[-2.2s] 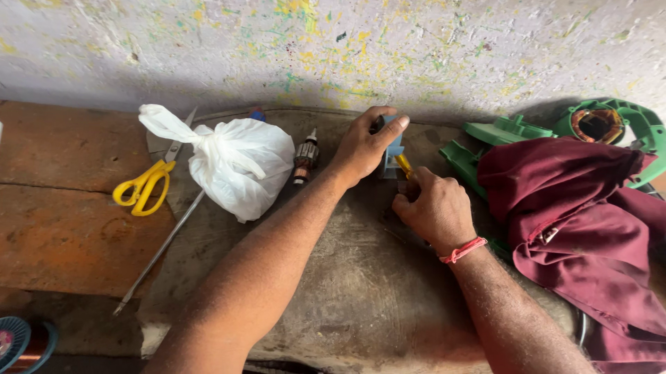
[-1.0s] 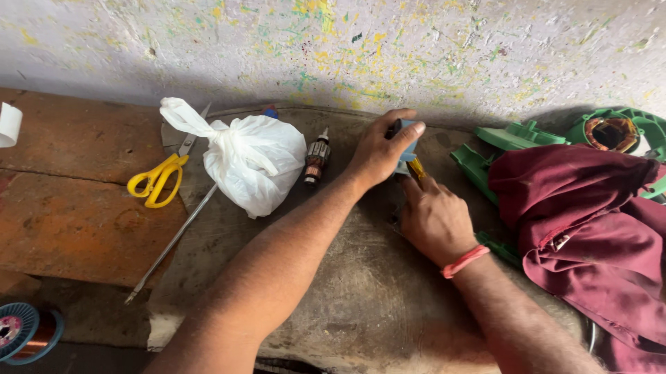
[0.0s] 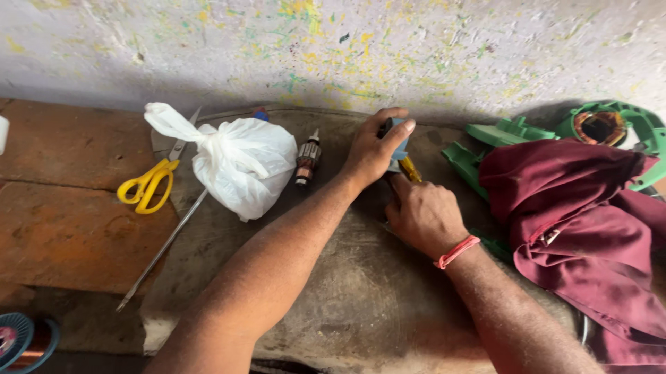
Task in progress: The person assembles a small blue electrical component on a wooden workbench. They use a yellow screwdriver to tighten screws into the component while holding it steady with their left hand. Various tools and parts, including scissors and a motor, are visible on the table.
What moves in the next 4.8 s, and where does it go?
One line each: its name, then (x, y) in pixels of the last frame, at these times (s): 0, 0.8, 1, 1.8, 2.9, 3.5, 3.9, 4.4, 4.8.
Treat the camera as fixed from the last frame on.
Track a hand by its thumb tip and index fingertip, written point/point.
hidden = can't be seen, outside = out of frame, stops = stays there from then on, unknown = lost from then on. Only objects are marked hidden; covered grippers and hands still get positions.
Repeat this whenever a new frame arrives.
left hand: (411, 125)/(407, 114) (409, 127)/(406, 115) (409, 126)/(406, 117) (410, 127)/(407, 114) (410, 144)/(397, 116) stops
right hand: (391, 204)/(401, 192) (385, 203)/(390, 191) (383, 200)/(396, 187) (392, 199)/(395, 186) (392, 201)/(393, 176) (399, 197)/(391, 177) (401, 200)/(392, 182) (389, 188)/(397, 183) (394, 190)/(399, 182)

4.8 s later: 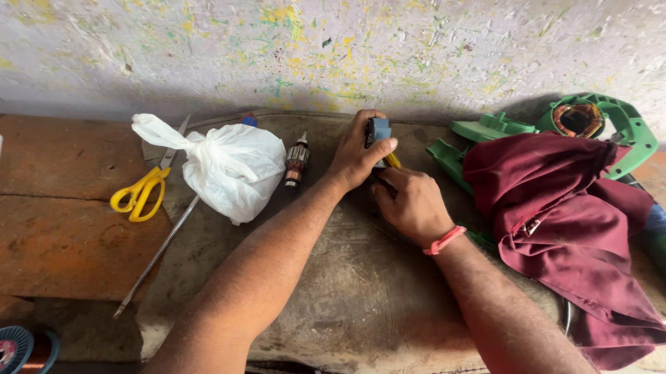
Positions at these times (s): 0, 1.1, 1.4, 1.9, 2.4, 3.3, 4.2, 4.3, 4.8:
small green-backed sandpaper strip: (383, 184) (387, 186) (384, 184) (391, 184) (384, 181) (402, 184) (382, 187) stops
right hand: (379, 189)/(384, 182) (380, 192)/(378, 177) (379, 188)/(381, 180) (385, 189)/(382, 175) (381, 185)/(385, 178) (395, 184)/(390, 169) (376, 191)/(380, 180) (376, 194)/(380, 185) (378, 193)/(383, 185)

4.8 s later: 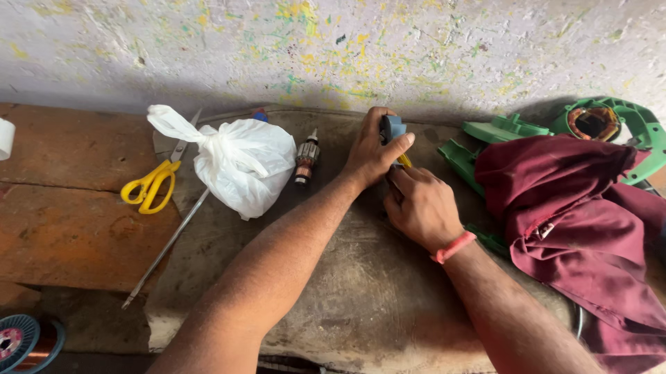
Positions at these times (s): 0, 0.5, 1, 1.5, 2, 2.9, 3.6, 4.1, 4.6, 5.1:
yellow screwdriver: (405, 161) (405, 161) (405, 161) (405, 161) (405, 161) (405, 161) (405, 161) (425, 155) (470, 133) (478, 150)
small green-backed sandpaper strip: (393, 188) (393, 187) (398, 189) (393, 184) (399, 189) (396, 182) (446, 148) (456, 146) stops
left hand: (410, 139)/(393, 117) (409, 141)/(394, 119) (409, 141)/(393, 120) (408, 141)/(392, 119) (409, 140)/(396, 119) (408, 140)/(392, 118) (400, 140)/(392, 119) (397, 135)/(390, 117) stops
right hand: (390, 195)/(395, 186) (379, 194)/(388, 182) (393, 194)/(392, 180) (389, 186)/(393, 180) (396, 192)/(390, 177) (393, 187)/(390, 180) (434, 166)/(440, 162) (435, 170)/(434, 152) (446, 152)/(458, 152) (423, 169)/(428, 166)

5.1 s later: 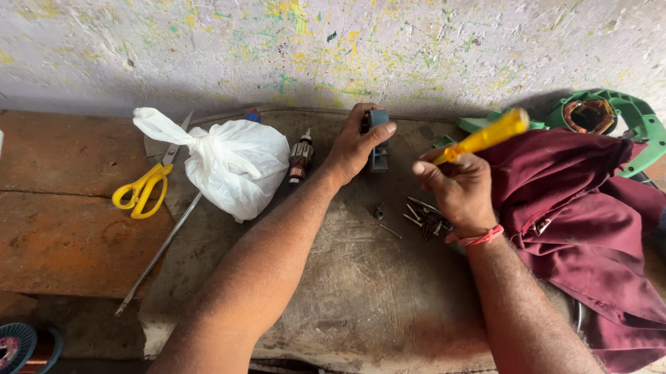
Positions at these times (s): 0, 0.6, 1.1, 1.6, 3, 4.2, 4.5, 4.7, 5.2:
yellow screwdriver: (468, 145) (482, 180) (450, 193) (450, 198) (423, 206) (429, 204) (427, 206) (427, 201) (428, 197)
right hand: (416, 166)/(421, 163) (423, 172)/(429, 167) (403, 182)/(405, 175) (405, 184)/(407, 181) (399, 181)/(401, 174) (399, 183)/(402, 177) (398, 185)/(401, 179) (397, 182)/(400, 176) (398, 178)/(399, 171)

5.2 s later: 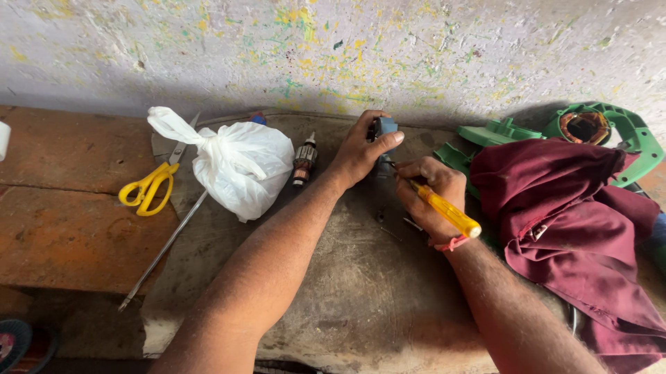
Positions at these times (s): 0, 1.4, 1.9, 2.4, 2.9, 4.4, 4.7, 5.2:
yellow screwdriver: (431, 197) (438, 203) (438, 199) (435, 201) (433, 202) (471, 184) (487, 181) (452, 207)
left hand: (397, 137)/(388, 118) (396, 136)/(389, 118) (397, 136)/(391, 119) (397, 136)/(388, 119) (395, 136)/(388, 117) (402, 145)/(387, 111) (401, 151)/(388, 121) (399, 159)/(387, 112)
right hand: (400, 181)/(401, 174) (402, 185)/(406, 180) (403, 179)/(406, 175) (402, 180)/(405, 175) (399, 181)/(404, 176) (421, 180)/(424, 177) (430, 180)/(435, 177) (408, 189)/(412, 186)

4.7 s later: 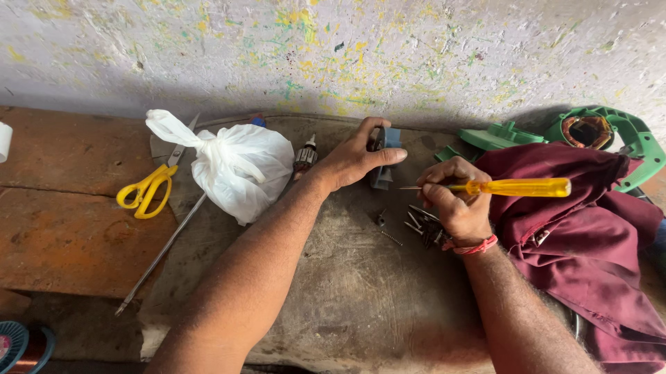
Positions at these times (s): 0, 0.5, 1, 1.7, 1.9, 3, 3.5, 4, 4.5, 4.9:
yellow screwdriver: (487, 187) (451, 213) (450, 198) (423, 163) (408, 178) (398, 177) stops
small green-backed sandpaper strip: hidden hidden hidden hidden hidden (419, 171) (405, 182) (393, 192) stops
right hand: (429, 185)/(434, 182) (407, 194)/(412, 190) (407, 182)/(409, 174) (416, 184)/(429, 165) (411, 192)/(421, 176) (429, 184)/(428, 173) (413, 187)/(407, 178) (395, 206)/(388, 177) (395, 206)/(388, 179) (396, 207)/(392, 185)

